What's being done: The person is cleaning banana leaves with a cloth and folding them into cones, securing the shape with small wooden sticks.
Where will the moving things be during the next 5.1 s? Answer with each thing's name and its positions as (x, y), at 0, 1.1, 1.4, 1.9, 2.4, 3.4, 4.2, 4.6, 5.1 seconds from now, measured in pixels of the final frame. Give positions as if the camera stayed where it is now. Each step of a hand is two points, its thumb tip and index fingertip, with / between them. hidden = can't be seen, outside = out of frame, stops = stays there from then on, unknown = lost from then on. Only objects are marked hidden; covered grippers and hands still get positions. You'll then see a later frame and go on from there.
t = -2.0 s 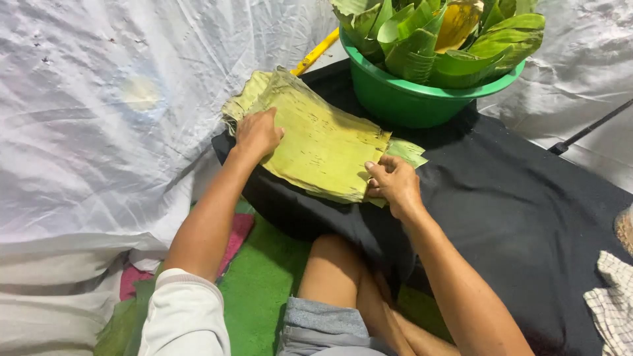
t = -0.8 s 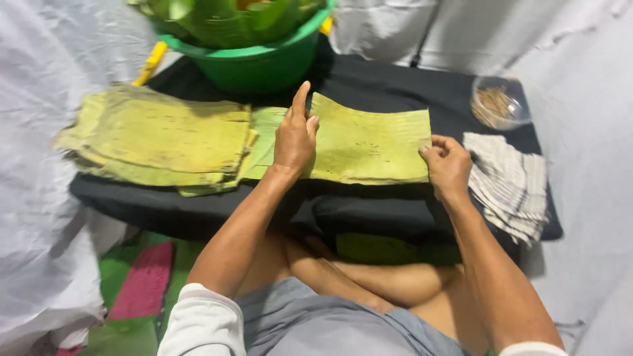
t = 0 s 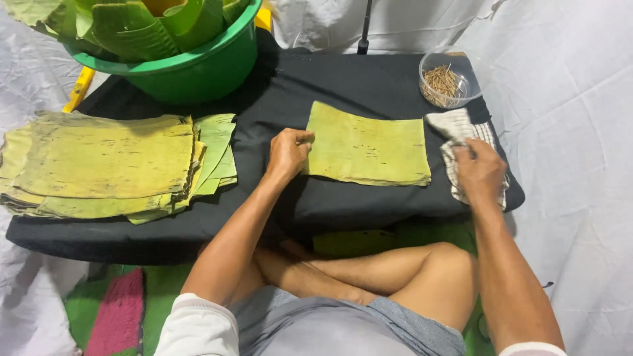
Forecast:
banana leaf sheet: (367, 148) (355, 149) (360, 150) (366, 146) (359, 148) (363, 150) (364, 147) (363, 122) (362, 152)
white checkered cloth: (465, 148) (407, 137) (421, 130) (338, 144) (421, 134) (443, 149) (478, 170) (478, 170) (457, 153)
left hand: (310, 148)/(314, 133) (308, 151)/(308, 139) (308, 152)/(309, 140) (309, 149)/(309, 140) (309, 149)/(310, 139) (308, 150)/(306, 132) (310, 146)/(319, 130) (291, 137)/(306, 134) (318, 177)/(319, 150)
right hand: (458, 150)/(464, 142) (394, 142)/(401, 128) (423, 127)/(422, 119) (322, 150)/(330, 133) (423, 125)/(430, 116) (433, 145)/(439, 135) (409, 137)/(431, 97) (427, 137)/(424, 129) (457, 158)/(457, 148)

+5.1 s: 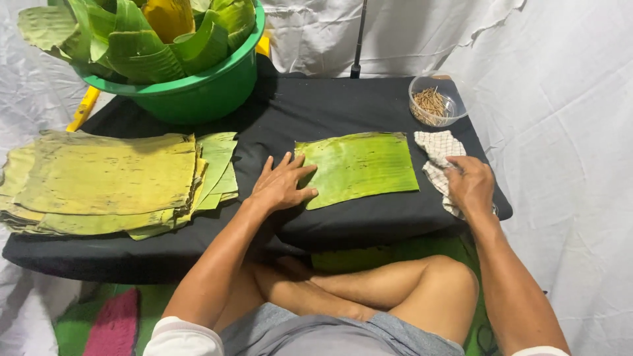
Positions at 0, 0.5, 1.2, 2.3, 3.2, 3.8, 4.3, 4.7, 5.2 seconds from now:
banana leaf sheet: (357, 168) (379, 162) (357, 171) (384, 166) (386, 167) (363, 169) (361, 167) (364, 159) (361, 160)
white checkered cloth: (445, 166) (338, 165) (411, 157) (338, 163) (341, 149) (438, 171) (459, 178) stops
left hand: (316, 193)/(316, 167) (322, 195)/(311, 161) (323, 197)/(311, 163) (322, 195)/(311, 165) (325, 193)/(309, 158) (323, 194)/(309, 158) (336, 220)/(332, 177) (330, 184)/(334, 181) (299, 153)/(294, 147)
right hand: (446, 171)/(446, 161) (338, 161)/(340, 150) (416, 143)/(416, 142) (317, 162)/(317, 148) (348, 164)/(344, 145) (428, 162)/(431, 151) (384, 187)/(390, 165) (381, 195)/(381, 179) (412, 152)/(407, 140)

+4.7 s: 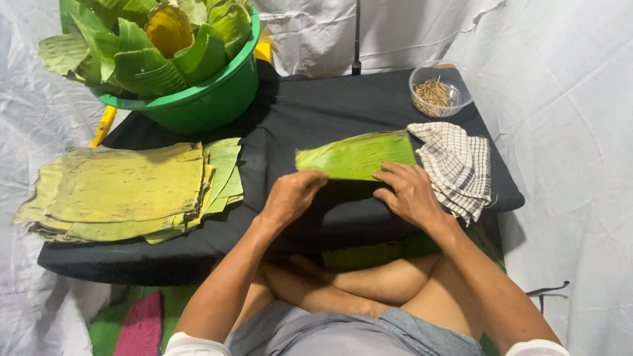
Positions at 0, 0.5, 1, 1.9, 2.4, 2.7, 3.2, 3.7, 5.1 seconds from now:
banana leaf sheet: (356, 157) (350, 159) (353, 167) (350, 183) (346, 185) (345, 186) (345, 188) (343, 190) (355, 186)
left hand: (322, 183)/(326, 180) (290, 155)/(286, 149) (322, 179)/(300, 159) (323, 147)/(331, 131) (336, 178)/(337, 167) (328, 164)/(331, 162) (340, 173)/(347, 159) (339, 175)/(348, 161) (327, 190)/(334, 178)
right hand: (375, 193)/(375, 176) (400, 147)/(396, 136) (390, 174)/(393, 157) (391, 169)/(394, 156) (401, 191)/(381, 165) (393, 187)/(372, 180) (381, 185)/(371, 184) (375, 191)/(370, 188) (399, 193)/(390, 189)

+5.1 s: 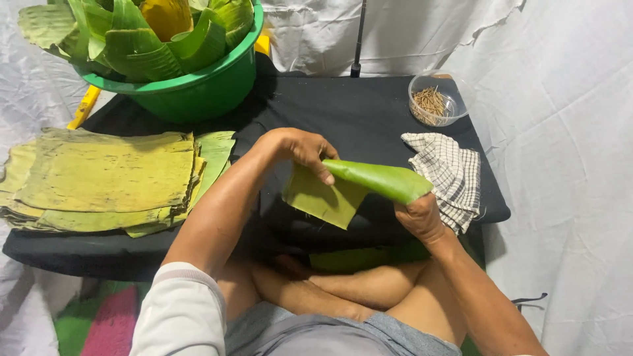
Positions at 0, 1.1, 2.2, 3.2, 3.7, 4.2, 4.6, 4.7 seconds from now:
banana leaf sheet: (356, 183) (366, 139) (349, 149) (337, 161) (343, 169) stops
left hand: (329, 185)/(335, 173) (351, 165)/(344, 143) (341, 148)/(331, 113) (344, 162)/(327, 120) (357, 164)/(344, 123) (345, 169)/(349, 125) (352, 172)/(353, 131) (354, 180)/(356, 132)
right hand: (398, 193)/(391, 189) (360, 171)/(367, 148) (356, 175)/(361, 154) (338, 192)/(349, 159) (337, 192)/(344, 169) (335, 188)/(343, 163) stops

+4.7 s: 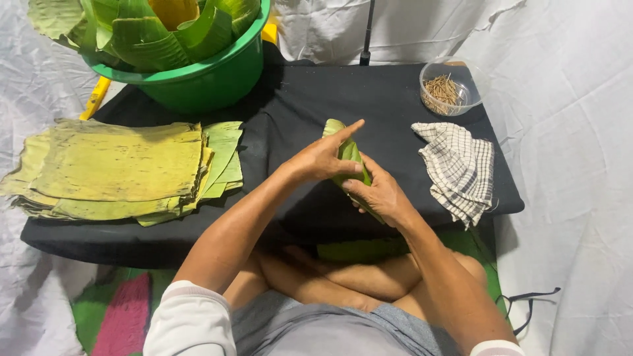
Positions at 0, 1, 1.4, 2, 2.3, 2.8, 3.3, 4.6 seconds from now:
banana leaf sheet: (351, 166) (360, 149) (382, 127) (372, 137) (362, 136) (342, 146) (329, 156) (338, 166)
small wooden stick: hidden hidden hidden hidden hidden (364, 161) (352, 170) (353, 173)
left hand: (362, 171)/(364, 122) (367, 154)/(355, 105) (388, 128)/(372, 91) (375, 137)/(356, 103) (368, 138)/(347, 104) (356, 153)/(328, 117) (346, 164)/(319, 132) (346, 165)/(322, 144)
right hand: (342, 185)/(353, 154) (385, 167)/(389, 145) (455, 91)/(452, 84) (438, 98)/(437, 96) (441, 83)/(441, 79) (369, 166)/(368, 161) (358, 178)/(357, 173) (356, 179)/(358, 169)

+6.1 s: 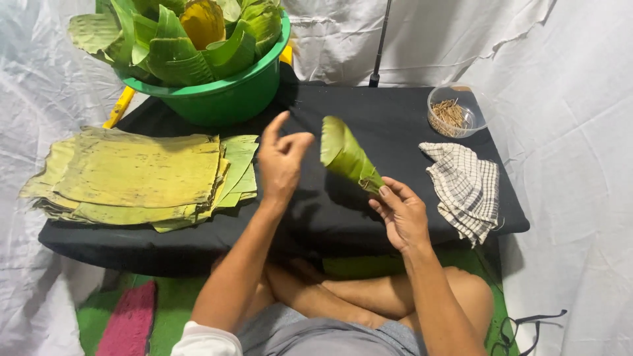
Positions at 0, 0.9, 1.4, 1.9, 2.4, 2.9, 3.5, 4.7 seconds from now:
banana leaf sheet: (349, 158) (369, 168) (367, 176) (361, 180) (366, 193) (355, 205) (351, 179) (354, 172)
left hand: (309, 139)/(283, 113) (353, 196)/(349, 163) (345, 192)/(344, 168) (343, 191)/(341, 169) (349, 200)/(344, 169) (346, 196)/(344, 171) (353, 204)/(348, 177) (354, 197)/(345, 171)
right hand: (382, 188)/(384, 179) (375, 192)/(399, 161) (360, 202)/(361, 199) (359, 203)/(374, 186) (370, 204)/(373, 190) (367, 202)/(367, 188) (367, 199)/(370, 184) (363, 198)/(371, 192)

